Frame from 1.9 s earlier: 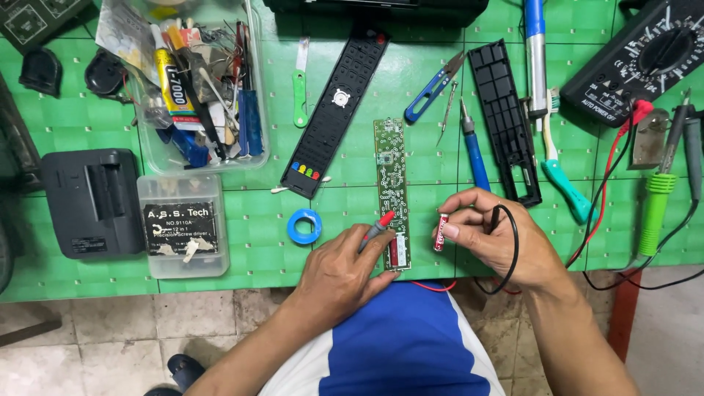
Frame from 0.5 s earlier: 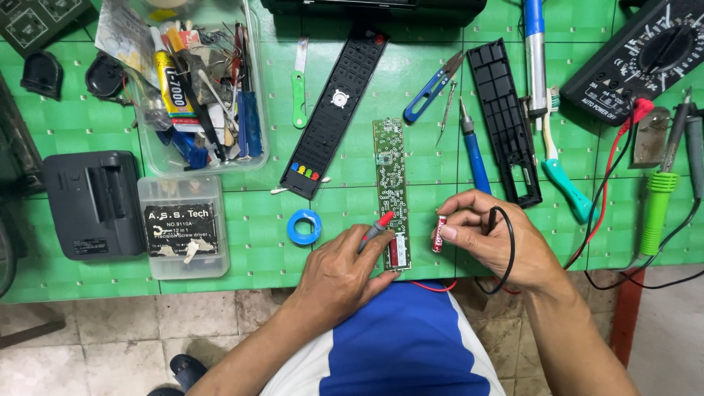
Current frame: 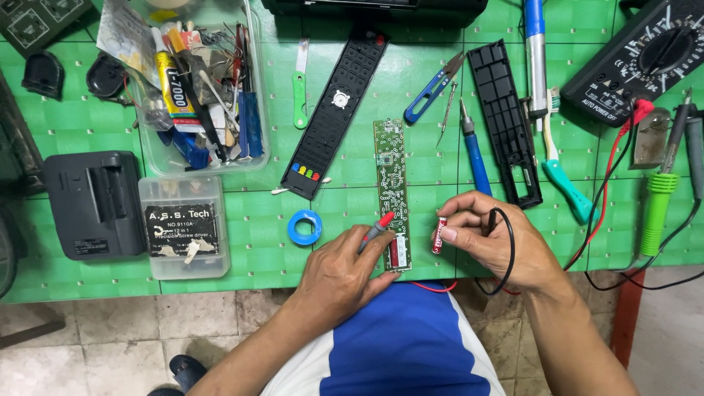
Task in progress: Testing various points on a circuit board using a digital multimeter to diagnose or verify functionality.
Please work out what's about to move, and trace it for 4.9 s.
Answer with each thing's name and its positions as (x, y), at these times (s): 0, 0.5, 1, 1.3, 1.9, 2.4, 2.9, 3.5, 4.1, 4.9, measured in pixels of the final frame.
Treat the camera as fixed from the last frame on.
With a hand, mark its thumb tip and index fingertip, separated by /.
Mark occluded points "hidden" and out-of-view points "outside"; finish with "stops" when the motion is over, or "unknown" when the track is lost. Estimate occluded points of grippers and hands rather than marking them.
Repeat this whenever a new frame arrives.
red AAA battery: (439, 235) (437, 236) (434, 237) (431, 236) (444, 202) (468, 157) stops
red AAA battery: (394, 253) (394, 253) (394, 253) (394, 253) (394, 253) (394, 253) (428, 209) (469, 156) (480, 146) (480, 146)
red and grey multimeter probe: (375, 231) (375, 231) (374, 231) (374, 231) (374, 231) (375, 229) (372, 230) (369, 231) (361, 231) (350, 258)
black multimeter probe: (484, 225) (482, 227) (478, 229) (474, 228) (477, 207) (462, 228) (431, 246) (479, 198) (490, 213) (507, 236)
left hand: (399, 273)/(392, 233) (399, 270)/(393, 235) (399, 270)/(392, 233) (400, 270)/(393, 234) (399, 270)/(394, 232) (399, 270)/(392, 230) (397, 272)/(393, 228) (397, 273)/(391, 225) (397, 284)/(386, 226) (355, 258)/(363, 222)
right hand: (442, 232)/(440, 217) (441, 232)/(438, 213) (437, 233)/(435, 213) (434, 234)/(432, 211) (444, 203)/(447, 184) (436, 213)/(447, 207) (414, 245)/(417, 237) (457, 175)/(481, 165) (486, 170)/(496, 160) (515, 235)/(512, 208)

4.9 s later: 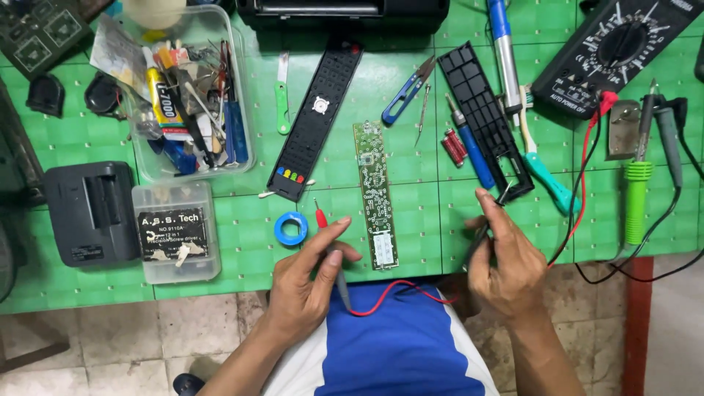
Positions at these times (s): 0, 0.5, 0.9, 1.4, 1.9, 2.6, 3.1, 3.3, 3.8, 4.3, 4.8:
red and grey multimeter probe: (332, 255) (321, 223) (313, 205) (342, 208) (342, 220) (330, 205) (327, 205) (327, 207) (329, 207) (329, 210) (327, 214)
black multimeter probe: (484, 229) (486, 225) (464, 196) (423, 185) (422, 189) (421, 185) (641, 94) (666, 45) (672, 30) hidden hidden
left hand: (336, 255)/(343, 220) (324, 230)/(301, 184) (319, 213)/(306, 179) (336, 206)/(359, 198) (360, 222)/(345, 194) (342, 209)/(336, 168) (340, 203)/(339, 165) (342, 203)/(341, 165) stops
right hand: (493, 228)/(485, 200) (487, 218)/(487, 208) (442, 192)/(439, 186) (405, 182)/(414, 175) (402, 184)/(407, 174) (404, 180)/(408, 174) (640, 46)/(669, 33) (629, 44)/(652, 27) (634, 42)/(641, 27) (635, 53)/(637, 31) (636, 51)/(631, 32)

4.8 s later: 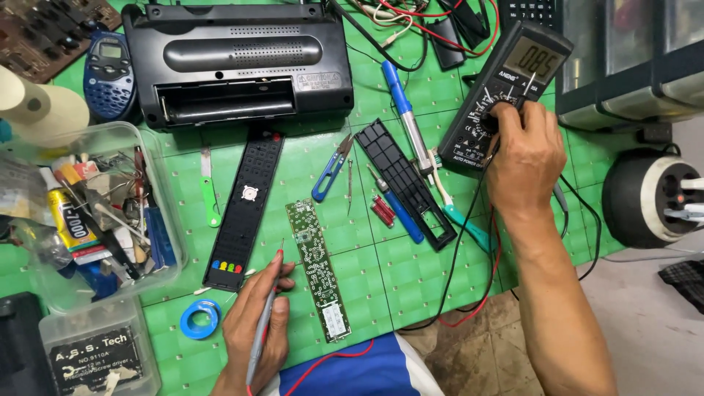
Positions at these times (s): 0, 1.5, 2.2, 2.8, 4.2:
red and grey multimeter probe: (265, 312) (272, 293) (269, 288) (260, 282) (263, 282)
left hand: (282, 299)/(278, 257) (283, 292)/(280, 252) (278, 296)/(277, 254) (269, 287)/(266, 250) (271, 289)/(269, 251)
right hand: (505, 125)/(497, 111) (494, 108)/(504, 127) (494, 117)/(507, 124) (491, 118)/(504, 123) (493, 123)/(505, 123)

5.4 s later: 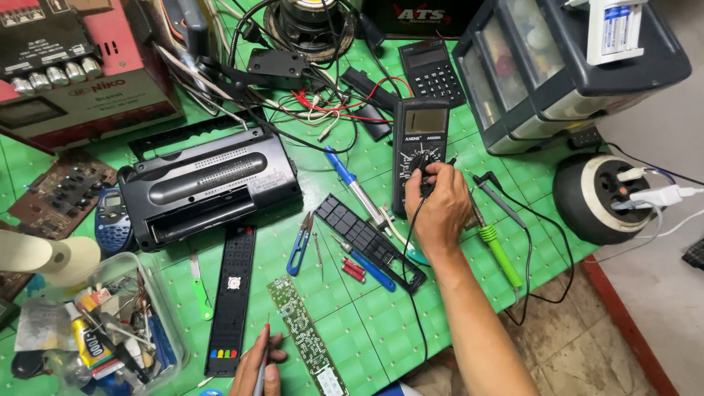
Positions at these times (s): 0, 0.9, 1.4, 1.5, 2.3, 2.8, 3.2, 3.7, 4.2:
red and grey multimeter probe: (263, 361) (262, 370) outside outside (258, 377) stops
black multimeter probe: (443, 168) (439, 137) (379, 294) (364, 290) (328, 319) stops
black digital multimeter with rotary dial: (422, 157) (412, 147) (413, 159) stops
left hand: (271, 365)/(267, 329) (270, 363)/(265, 326) (267, 372)/(257, 339) (267, 375)/(257, 340) (272, 350)/(265, 343) stops
right hand: (419, 173)/(430, 170) (380, 154)/(434, 127) (389, 275)/(378, 247) (363, 291)/(355, 272) (311, 320)/(315, 314) stops

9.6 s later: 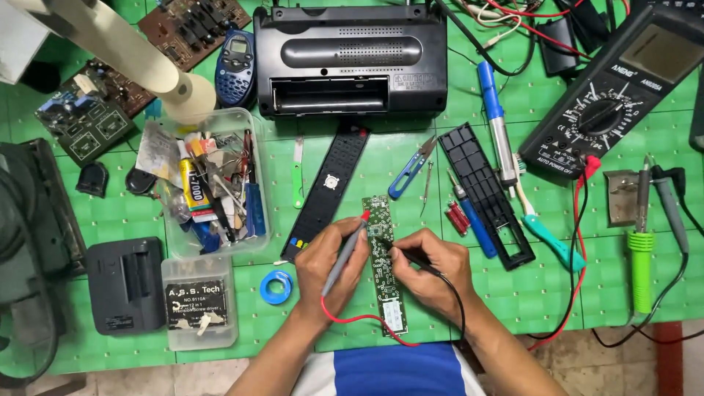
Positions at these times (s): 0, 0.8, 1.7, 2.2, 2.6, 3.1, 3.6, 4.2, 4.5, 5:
black multimeter probe: (415, 257) (417, 260) (612, 152) (610, 135) (612, 133) (571, 232) (421, 239) stops
right hand: (393, 248)/(395, 247) (396, 252)/(398, 250) (604, 117)/(601, 144) (606, 111)/(591, 136) (606, 111)/(583, 142) (668, 269)/(577, 204) (399, 237)/(399, 226) (392, 238)/(390, 230) stops

